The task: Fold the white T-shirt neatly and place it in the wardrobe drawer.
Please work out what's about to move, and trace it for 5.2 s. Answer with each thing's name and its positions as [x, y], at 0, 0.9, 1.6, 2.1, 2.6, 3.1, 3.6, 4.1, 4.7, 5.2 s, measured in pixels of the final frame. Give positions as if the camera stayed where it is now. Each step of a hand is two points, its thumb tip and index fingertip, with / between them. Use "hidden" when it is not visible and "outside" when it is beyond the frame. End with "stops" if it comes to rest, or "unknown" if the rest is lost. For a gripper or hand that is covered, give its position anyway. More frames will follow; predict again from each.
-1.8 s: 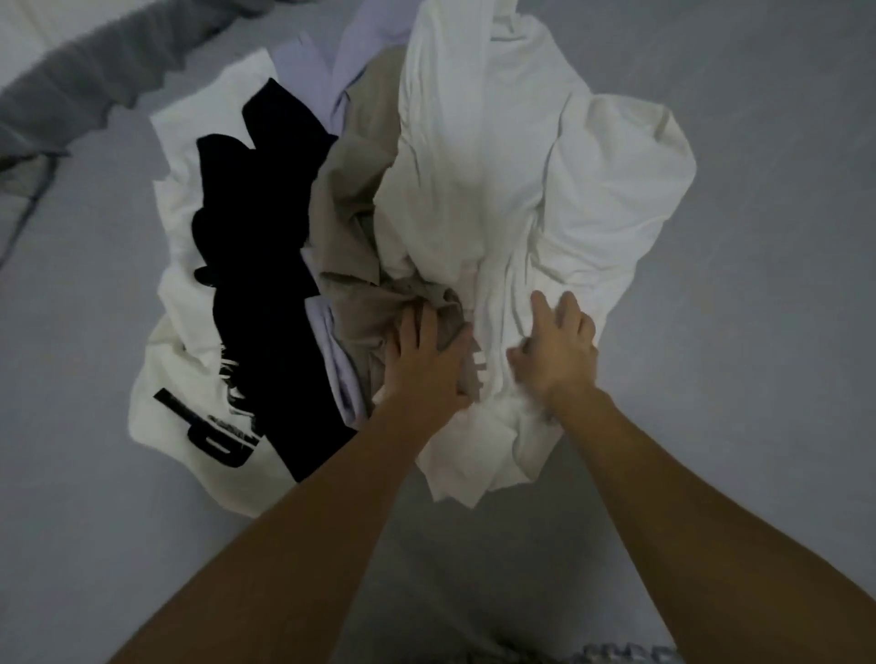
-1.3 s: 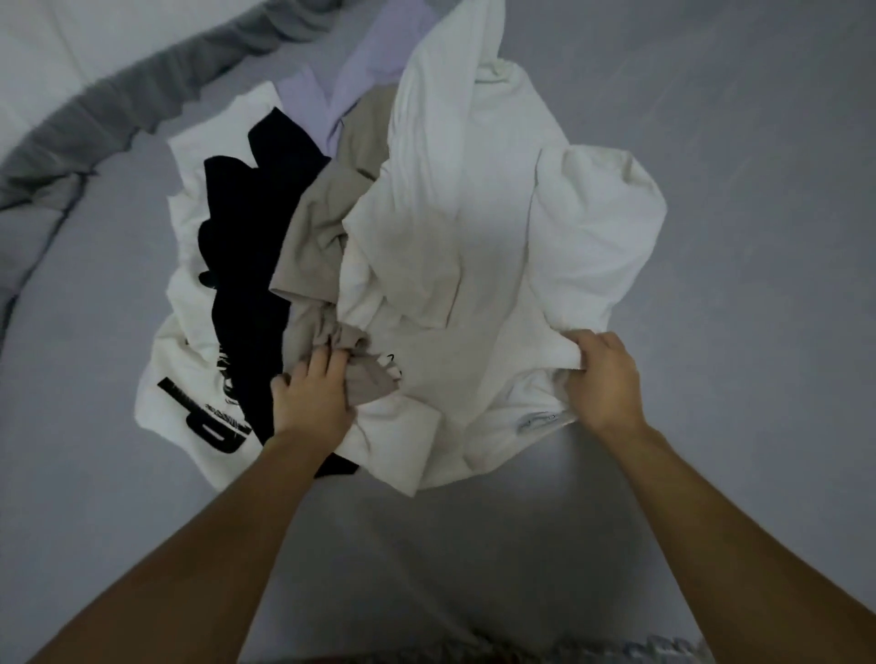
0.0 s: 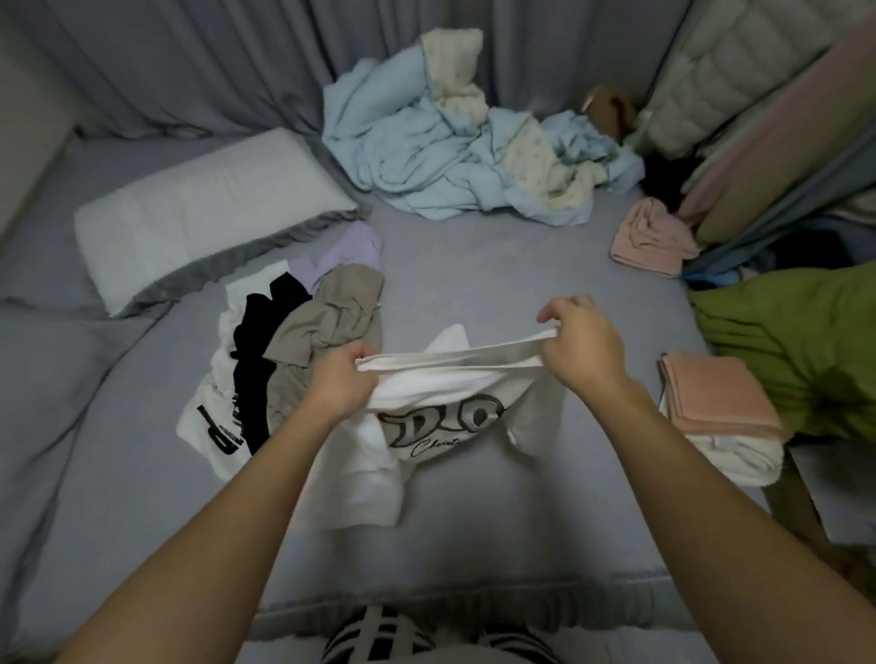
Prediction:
white Dior T-shirt: [438, 418] [480, 341] [487, 288] [500, 323] [494, 333] [483, 375] [483, 373] [485, 375] [489, 392] [492, 393]
left hand: [369, 377]/[378, 369] [420, 298]/[398, 263] [334, 109]/[323, 154] [344, 133]/[326, 171] [428, 203]/[427, 206] [451, 467]/[441, 440] [430, 481]/[432, 453] [395, 458]/[396, 443] [354, 487]/[348, 476] [372, 490]/[374, 467]
right hand: [562, 342]/[541, 321] [603, 208]/[608, 228] [700, 77]/[695, 95] [676, 166]/[685, 186] [568, 214]/[563, 209] [510, 462]/[515, 435] [505, 496]/[511, 479] [520, 521]/[529, 495] [613, 524]/[603, 511] [602, 511]/[601, 508]

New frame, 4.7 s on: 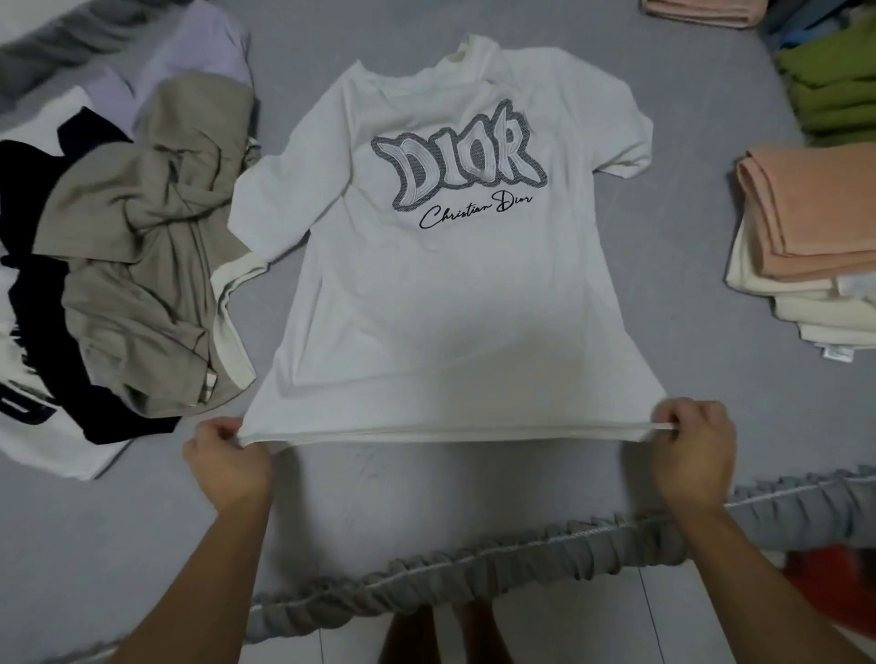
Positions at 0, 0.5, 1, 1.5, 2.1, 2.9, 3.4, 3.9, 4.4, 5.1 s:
white Dior T-shirt: [452, 253] [457, 256] [460, 286] [460, 290] [467, 283] [500, 255] [498, 254] [495, 246] [490, 252] [484, 255]
left hand: [249, 446]/[238, 430] [282, 444]/[280, 409] [372, 467]/[334, 382] [389, 430]/[380, 430] [489, 271]/[496, 240] [506, 106]/[478, 112] [493, 102]/[484, 109] [446, 106]/[440, 102] [352, 78]/[349, 87] [362, 143]/[345, 119]
right hand: [677, 440]/[659, 423] [653, 420]/[651, 415] [607, 423]/[618, 398] [616, 402]/[635, 377] [618, 200]/[625, 211] [666, 154]/[697, 137] [707, 148]/[722, 151] [537, 106]/[545, 83] [548, 63]/[548, 68] [645, 127]/[673, 101]

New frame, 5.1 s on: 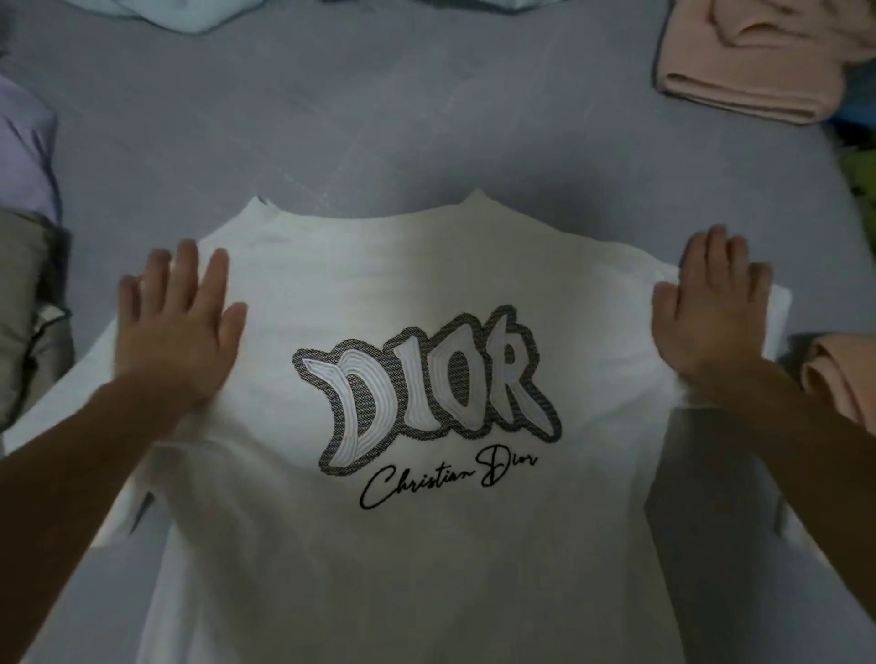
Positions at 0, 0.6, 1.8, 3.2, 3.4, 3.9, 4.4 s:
white Dior T-shirt: [424, 493] [429, 485] [536, 482] [423, 587] outside [437, 642] [441, 633]
left hand: [236, 305]/[213, 258] [530, 371]/[526, 316] [655, 256]/[706, 223] outside outside outside outside
right hand: [665, 281]/[705, 239] [729, 332]/[770, 281] [808, 336]/[813, 327] outside outside outside outside

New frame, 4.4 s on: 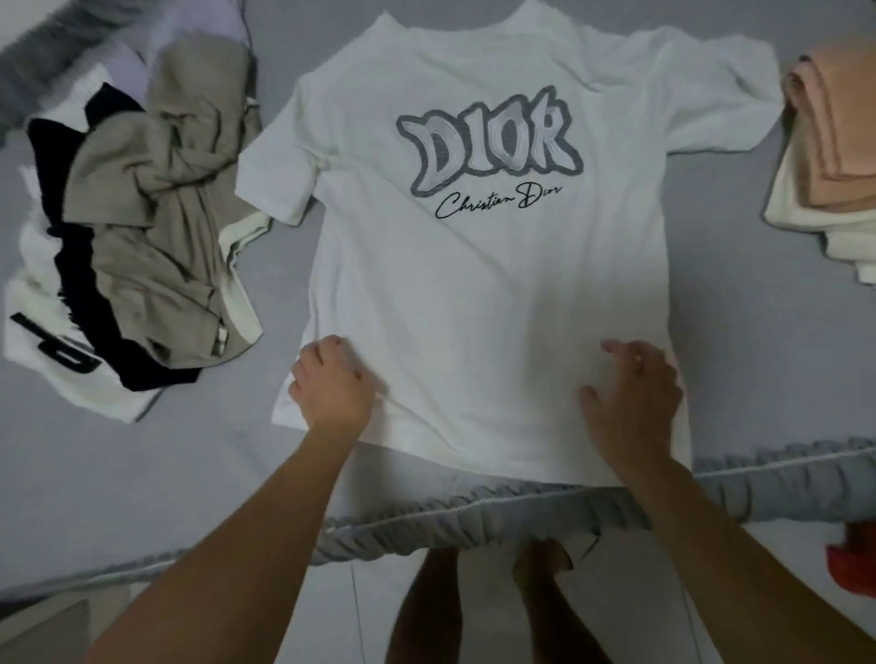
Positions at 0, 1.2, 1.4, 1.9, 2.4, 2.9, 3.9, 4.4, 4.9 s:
white Dior T-shirt: [493, 253] [457, 260] [470, 274] [459, 264] [443, 239] [433, 203] [443, 219] [473, 249] [467, 255]
left hand: [356, 375]/[337, 350] [306, 394]/[306, 388] [319, 456]/[315, 461] [264, 203]/[238, 225] [220, 154]/[225, 159] [200, 110]/[177, 110] [210, 198]/[189, 188] [326, 368]/[300, 352] [297, 439]/[296, 461]
right hand: [590, 394]/[605, 354] [348, 414]/[361, 424] [343, 373]/[352, 386] [365, 253]/[369, 219] [358, 88]/[366, 68] [375, 40]/[374, 2] [342, 210]/[340, 163] [474, 312]/[488, 262] [640, 457]/[678, 472]

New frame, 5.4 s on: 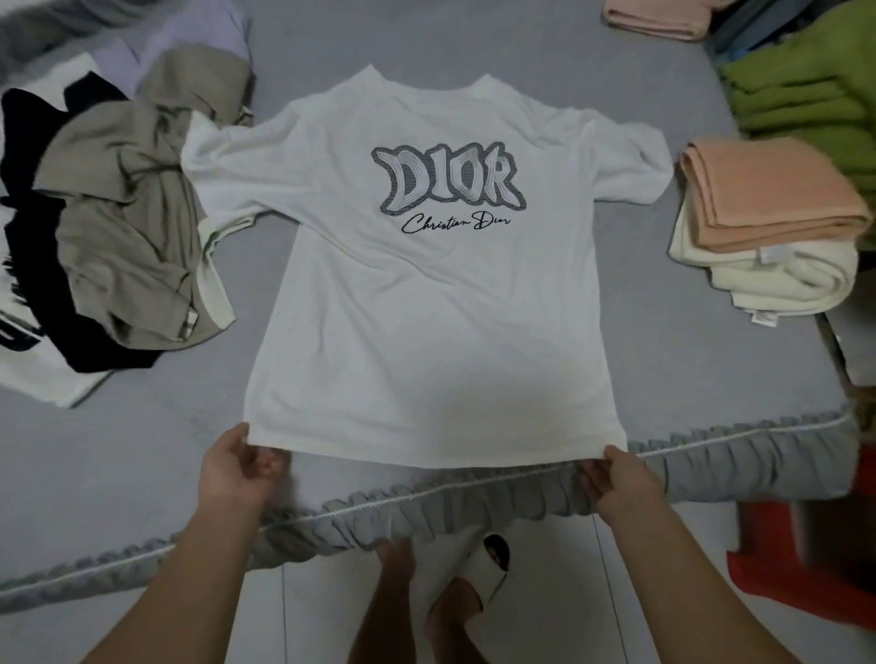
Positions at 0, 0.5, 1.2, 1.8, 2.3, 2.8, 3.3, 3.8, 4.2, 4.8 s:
white Dior T-shirt: [441, 267] [445, 290] [450, 318] [443, 304] [422, 259] [434, 283] [437, 292] [437, 294] [438, 300] [463, 314]
left hand: [256, 426]/[258, 426] [219, 472]/[212, 463] [297, 434]/[270, 415] [248, 245]/[244, 259] [261, 169]/[246, 165] [318, 298]/[291, 283] [283, 367]/[286, 366] [339, 380]/[321, 376] [310, 388]/[300, 388] [299, 489]/[256, 482]
right hand: [595, 453]/[594, 452] [659, 451]/[657, 437] [616, 432]/[637, 410] [502, 288]/[514, 251] [322, 190]/[338, 178] [361, 191]/[359, 193] [400, 206]/[396, 206] [391, 189]/[398, 172] [403, 266]/[413, 250] [512, 432]/[503, 385]

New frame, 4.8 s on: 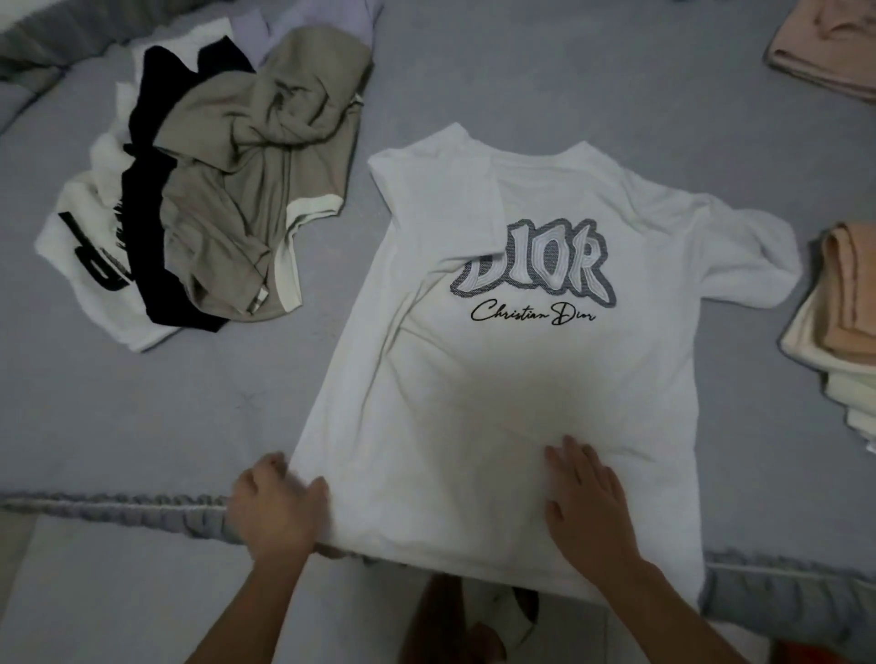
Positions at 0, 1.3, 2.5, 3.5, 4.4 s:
left hand: [322, 489]/[284, 469] [439, 526]/[432, 531] [692, 394]/[649, 375] [634, 486]/[624, 482] [560, 542]/[564, 574]
right hand: [549, 495]/[551, 442] [671, 552]/[680, 523] [755, 252]/[750, 264] [640, 450]/[631, 447] [604, 593]/[621, 615]

